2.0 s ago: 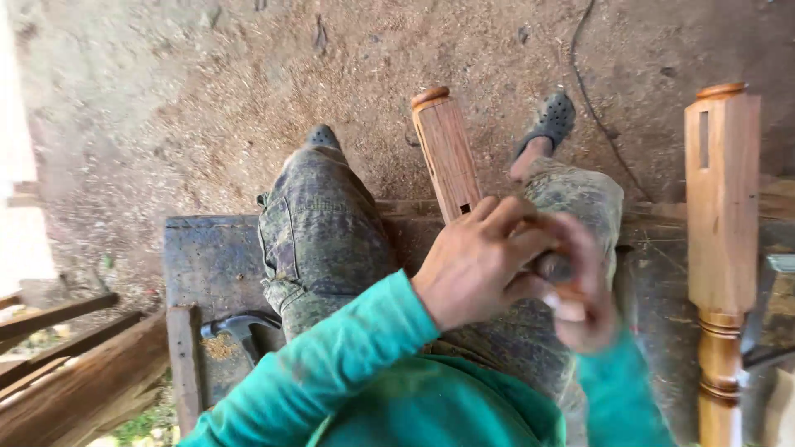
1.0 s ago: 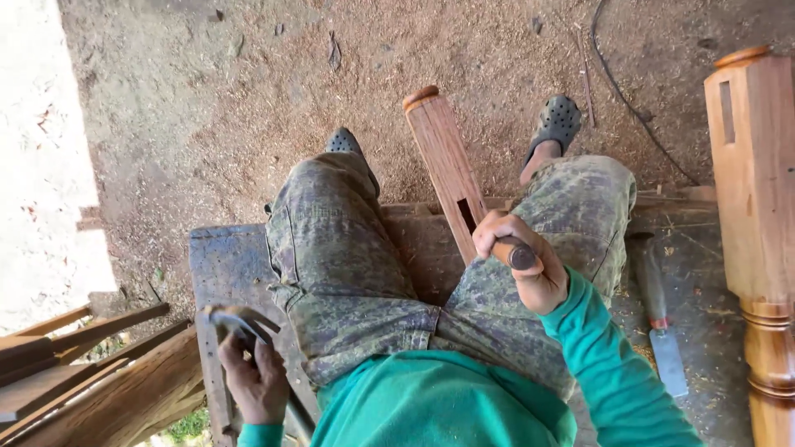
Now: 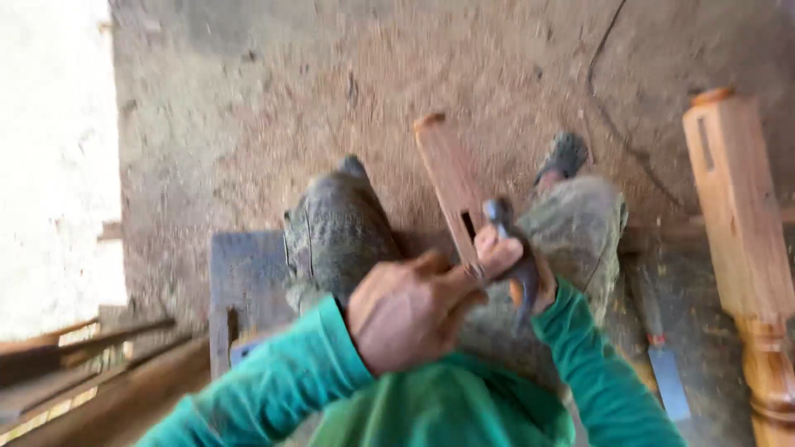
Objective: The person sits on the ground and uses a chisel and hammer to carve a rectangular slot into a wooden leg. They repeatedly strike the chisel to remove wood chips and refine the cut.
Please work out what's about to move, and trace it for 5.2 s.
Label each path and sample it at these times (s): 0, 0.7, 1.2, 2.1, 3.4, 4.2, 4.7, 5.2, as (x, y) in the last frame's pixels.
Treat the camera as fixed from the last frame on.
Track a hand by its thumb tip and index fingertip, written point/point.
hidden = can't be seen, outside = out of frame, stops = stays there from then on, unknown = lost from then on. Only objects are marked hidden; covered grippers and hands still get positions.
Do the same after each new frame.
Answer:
narrow wooden-handled chisel: (513, 243) (530, 243) hidden hidden (566, 166) (485, 143) hidden hidden
steel claw hammer: (478, 273) (373, 246) (516, 236) (485, 242) (262, 322) (222, 280) (444, 100) (437, 38)
left hand: (469, 303)/(509, 247) (377, 272)/(358, 217) (492, 275)/(527, 210) (463, 288)/(528, 235) (280, 337)/(266, 332) (223, 271)/(218, 267) (426, 162)/(461, 100) (441, 127)/(444, 49)
right hand: (523, 245)/(493, 237) (499, 241)/(519, 256) (533, 226)/(537, 244) (511, 214)/(516, 178) (596, 190)/(573, 178) (451, 140)/(465, 157) (441, 172)/(441, 166) (438, 175)/(445, 170)

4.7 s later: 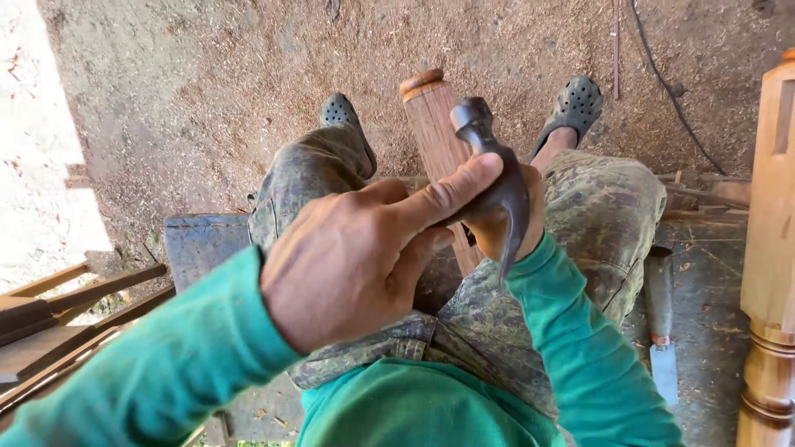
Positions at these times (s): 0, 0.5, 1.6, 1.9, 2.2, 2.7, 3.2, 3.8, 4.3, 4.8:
narrow wooden-handled chisel: hidden hidden (615, 230) (599, 258) (598, 294) (546, 272) (526, 299) (677, 251) (619, 303) (530, 290)
steel claw hammer: (466, 205) (469, 175) (254, 339) (247, 335) (256, 337) (289, 343) stops
left hand: (434, 233)/(491, 154) (458, 220)/(471, 103) (277, 353)/(260, 350) (266, 356)/(266, 346) (254, 314)/(233, 308) (400, 316)/(393, 293) (428, 316)/(425, 297) (379, 337)/(387, 300) (384, 318)/(388, 298) (396, 316)/(399, 297)
right hand: (453, 195)/(455, 188) (450, 196)/(459, 189) (605, 272)/(591, 243) (575, 306)/(581, 285) (549, 334)/(581, 321) (492, 308)/(526, 304) (493, 327)/(525, 320) (639, 281)/(650, 284) (597, 315)/(605, 311) (493, 276)/(506, 283)

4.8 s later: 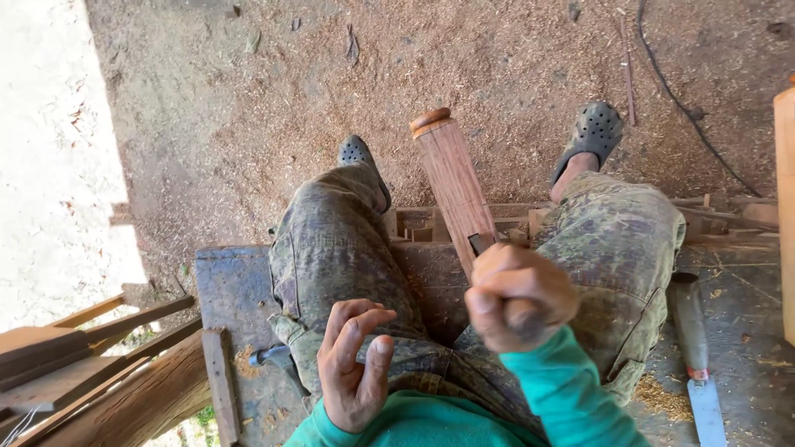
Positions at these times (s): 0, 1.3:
narrow wooden-handled chisel: (513, 302) (544, 273)
left hand: (390, 331)/(395, 314) (521, 326)/(506, 224)
right hand: (477, 288)/(490, 296) (523, 292)/(529, 296)

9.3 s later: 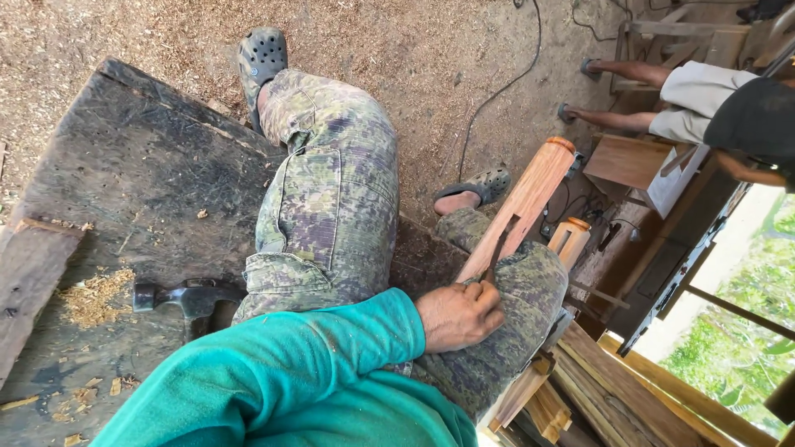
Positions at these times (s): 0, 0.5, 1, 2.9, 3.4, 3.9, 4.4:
narrow wooden-handled chisel: (488, 276) (495, 289) (482, 335) (555, 323) (538, 329) (531, 311) hidden
steel claw hammer: (196, 310) (196, 310) (196, 310) outside (519, 404) (483, 345) (523, 344)
left hand: (488, 318)/(493, 305) (492, 333)/(498, 321) (468, 345)/(494, 340) (35, 367)/(42, 361) (508, 404)/(518, 390) (461, 352)/(447, 350) (466, 343)/(504, 335)

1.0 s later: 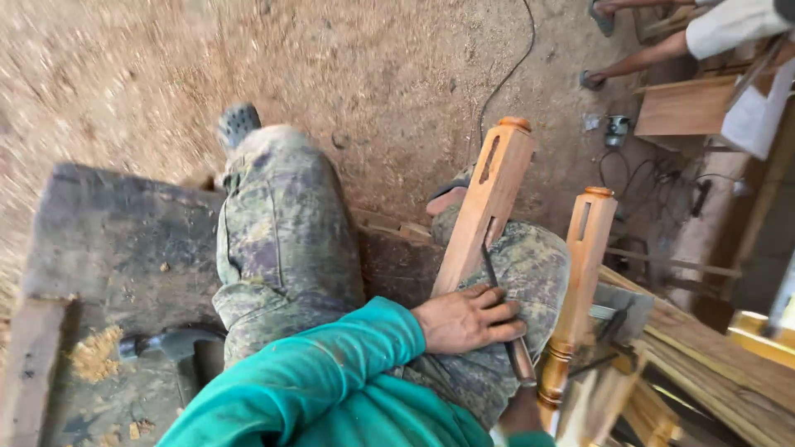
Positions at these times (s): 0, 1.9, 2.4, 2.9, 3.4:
narrow wooden-handled chisel: (507, 323) (566, 295) (543, 304) (533, 287) hidden
steel claw hammer: (183, 360) (70, 374) (512, 378) (484, 328) (523, 321)
left hand: (494, 336)/(520, 326) (116, 391)/(122, 386) (509, 382)/(513, 366) (459, 338)/(441, 336) (466, 328)/(504, 315)
right hand: outside/(537, 410) (556, 288)/(552, 290) (528, 281)/(533, 289) (520, 263)/(519, 277) (508, 242)/(513, 270)

